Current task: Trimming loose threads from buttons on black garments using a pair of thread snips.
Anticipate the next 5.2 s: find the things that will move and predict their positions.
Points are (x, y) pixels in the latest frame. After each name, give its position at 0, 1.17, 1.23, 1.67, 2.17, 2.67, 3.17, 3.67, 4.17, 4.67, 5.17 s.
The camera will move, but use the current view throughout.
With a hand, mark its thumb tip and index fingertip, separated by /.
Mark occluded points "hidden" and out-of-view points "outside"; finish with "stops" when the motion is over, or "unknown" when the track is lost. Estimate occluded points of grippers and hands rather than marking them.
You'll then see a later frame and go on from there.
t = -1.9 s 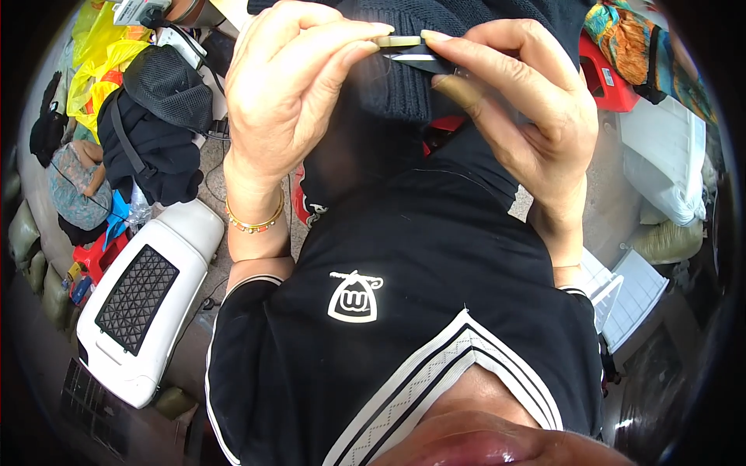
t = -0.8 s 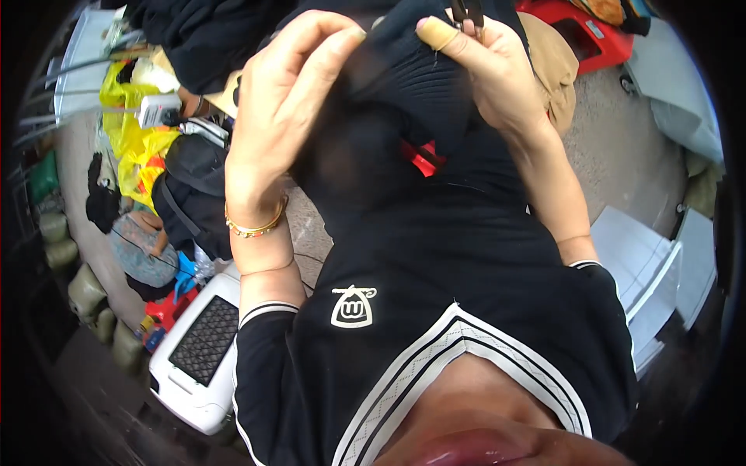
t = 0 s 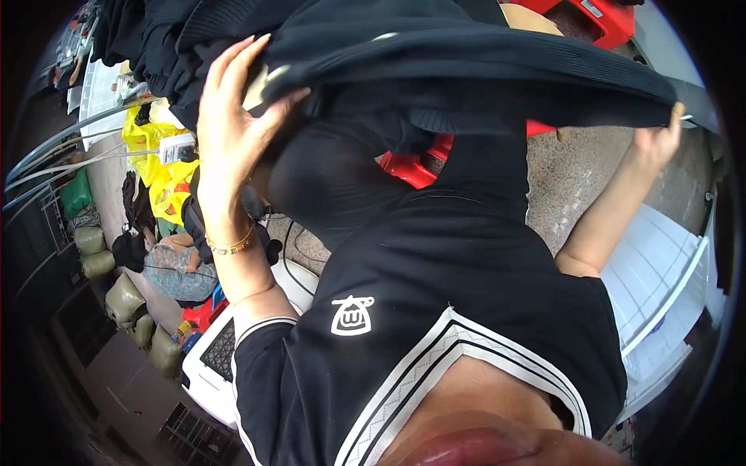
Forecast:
black thread snips: (683, 120) hidden hidden (586, 98) (587, 111) (560, 74) (524, 52) (523, 71) (500, 24) (532, 51) (599, 136)
black knit cardigan: (455, 64) hidden hidden (506, 138) hidden hidden hidden hidden hidden hidden hidden
black knit cardigan: hidden outside outside outside outside outside (326, 62) (303, 29) (222, 116) outside (397, 101)
left hand: (289, 90)/(272, 41) (503, 201)/(552, 79) (526, 239)/(590, 129) (522, 108)/(524, 114) unknown
right hand: (677, 108)/(667, 92) (611, 91)/(578, 43) (600, 131)/(575, 91) (572, 106)/(576, 116) (573, 110)/(564, 100) (536, 77)/(523, 62) (498, 57)/(482, 48) (501, 77)/(486, 65) (470, 24)/(445, 8) unknown

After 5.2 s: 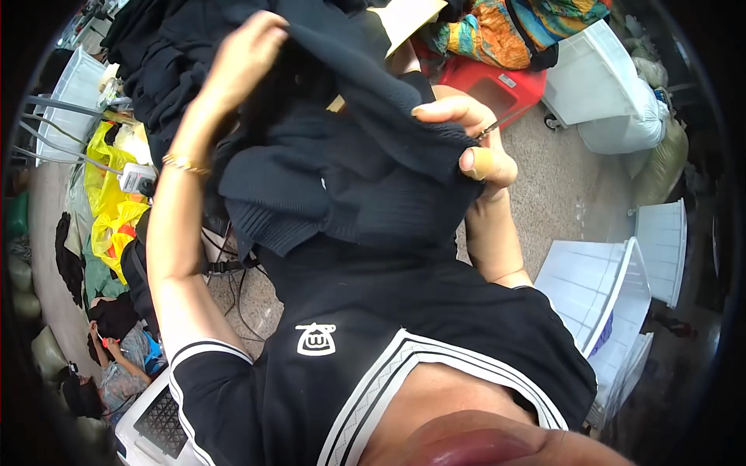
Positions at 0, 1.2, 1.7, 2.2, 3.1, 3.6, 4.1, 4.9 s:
black thread snips: (486, 130) (457, 227) (491, 207) (550, 209) (549, 211) (557, 209) hidden hidden
black knit cardigan: (356, 151) (299, 186) (290, 177) (281, 180) (294, 190) (299, 191) stops
left hand: (282, 33)/(283, 25) (214, 138)/(227, 121) (211, 140)/(214, 116) (195, 145)/(198, 115) (202, 149)/(212, 120) (252, 117)/(245, 118) (255, 111)/(245, 94) (252, 119)/(245, 101)
right hand: (465, 166)/(404, 111) (431, 226)/(416, 215) (459, 205)/(439, 187) (548, 213)/(548, 208) (545, 206)/(537, 190) (580, 175)/(556, 135) (532, 121)/(532, 115) (502, 155)/(502, 157)

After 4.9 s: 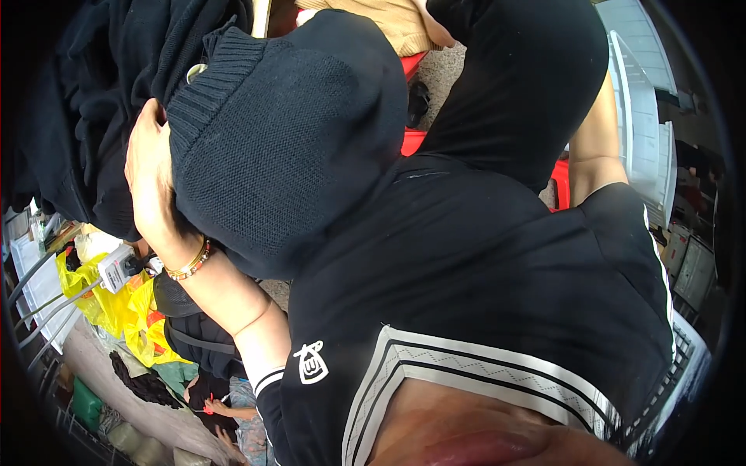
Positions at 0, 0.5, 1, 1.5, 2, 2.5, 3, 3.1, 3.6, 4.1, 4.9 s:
black knit cardigan: (283, 134) (289, 130) (291, 126) (282, 132) (281, 119) (267, 101) (272, 98) (273, 97) (275, 92) (257, 101) (226, 108)
tan cloth: (379, 21) (379, 21) outside outside outside outside outside outside outside outside outside
left hand: (177, 102)/(157, 98) (182, 107)/(162, 114) (194, 110)/(172, 123) (175, 112)/(170, 116) (168, 107)/(161, 106) (162, 102)/(157, 105) (166, 92)/(161, 98) (167, 91)/(161, 96) (170, 91)/(162, 96) (176, 103)/(169, 106) (190, 113)/(177, 119)
right hand: outside outside/(441, 3) outside/(415, 9) (432, 14)/(436, 18) (459, 18)/(460, 24) (460, 36)/(458, 48) (473, 46)/(468, 54) (474, 45)/(469, 52) (465, 25)/(465, 28) outside (331, 6)/(331, 5)

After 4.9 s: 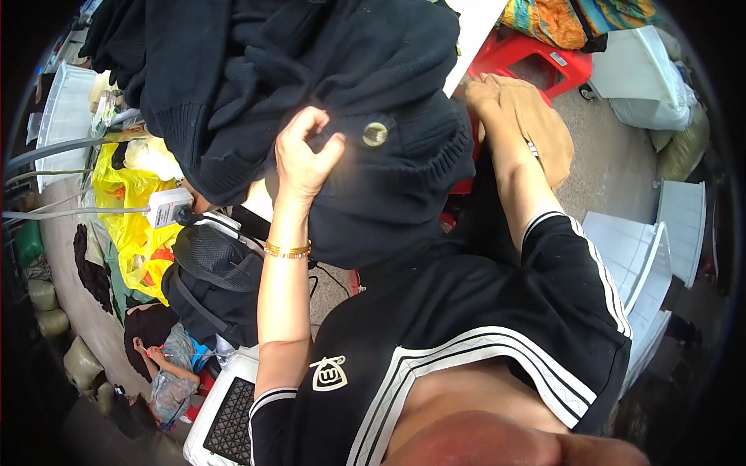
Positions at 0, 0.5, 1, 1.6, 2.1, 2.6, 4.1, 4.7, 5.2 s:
black thread snips: hidden hidden hidden hidden hidden hidden (426, 154) (395, 182) (379, 191)
black knit cardigan: (373, 157) (382, 161) (386, 169) (374, 176) (393, 170) (395, 174) (368, 197) (373, 210) (369, 213)
tan cloth: (530, 122) (538, 126) (543, 136) (536, 136) (532, 136) (525, 120) (505, 183) stops
left hand: (340, 135)/(324, 128) (340, 127)/(327, 121) (343, 126)/(328, 122) (329, 116)/(322, 106) (342, 117)/(335, 114) (357, 116)/(343, 108) (294, 198)/(278, 181) (332, 201)/(317, 197) (333, 207)/(325, 208)
right hand: (470, 89)/(469, 87) (466, 91)/(467, 88) (465, 104)/(467, 98) (491, 159)/(495, 155) (549, 148)/(555, 146) (536, 155)/(536, 152) (406, 170)/(392, 126) (393, 193)/(380, 163) (384, 203)/(367, 172)

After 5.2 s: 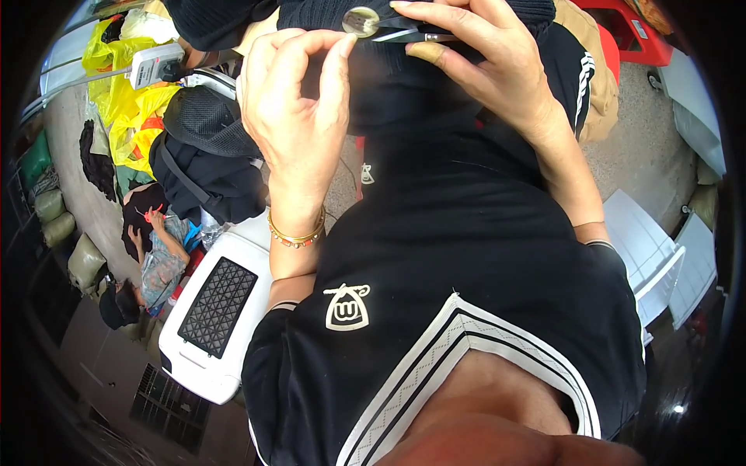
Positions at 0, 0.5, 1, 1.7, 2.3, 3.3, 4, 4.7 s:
black thread snips: (416, 30) (394, 18) (448, 10) outside outside outside (389, 18) outside
black knit cardigan: (396, 58) (398, 56) (400, 53) (396, 38) (398, 37) (400, 48) stops
left hand: (347, 47)/(335, 45) (355, 45)/(341, 41) (363, 29)/(347, 7) (326, 19)/(330, 2) (331, 16)/outside (341, 21)/(341, 1) (342, 24)/outside (344, 23)/outside
right hand: (420, 50)/outside (410, 26)/outside (448, 24)/outside outside outside (406, 3)/outside (387, 3)/outside (431, 9)/outside

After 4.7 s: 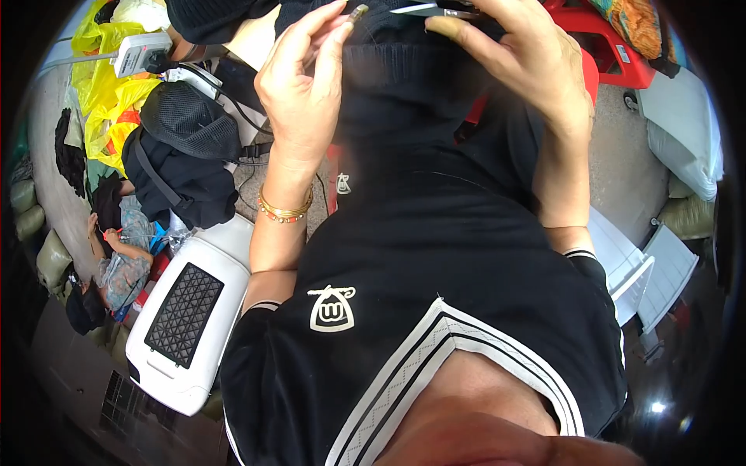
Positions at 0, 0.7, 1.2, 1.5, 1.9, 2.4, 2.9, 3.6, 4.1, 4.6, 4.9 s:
black thread snips: (434, 9) (397, 18) (395, 17) (395, 17) (393, 21) (472, 2) (501, 23) (473, 25) (438, 12) (482, 14) (483, 15)
black knit cardigan: (402, 58) (394, 63) (391, 62) (393, 61) (395, 62) (388, 50) (411, 55) (431, 69) (419, 62) stops
left hand: (343, 31)/(337, 4) (345, 32)/(342, 3) (342, 32)/(339, 4) (343, 32)/(339, 3) (344, 32)/(340, 4) (283, 62)/(280, 38) (285, 63)/(285, 41) (399, 5)/outside outside (397, 12)/(390, 3) (391, 10)/(388, 2)
right hand: (436, 28)/outside (408, 28)/outside (409, 28)/outside (408, 28)/outside (402, 31)/(394, 1) (463, 25)/outside (488, 39)/outside (472, 40)/(476, 2) (449, 28)/outside (481, 27)/outside (480, 28)/outside

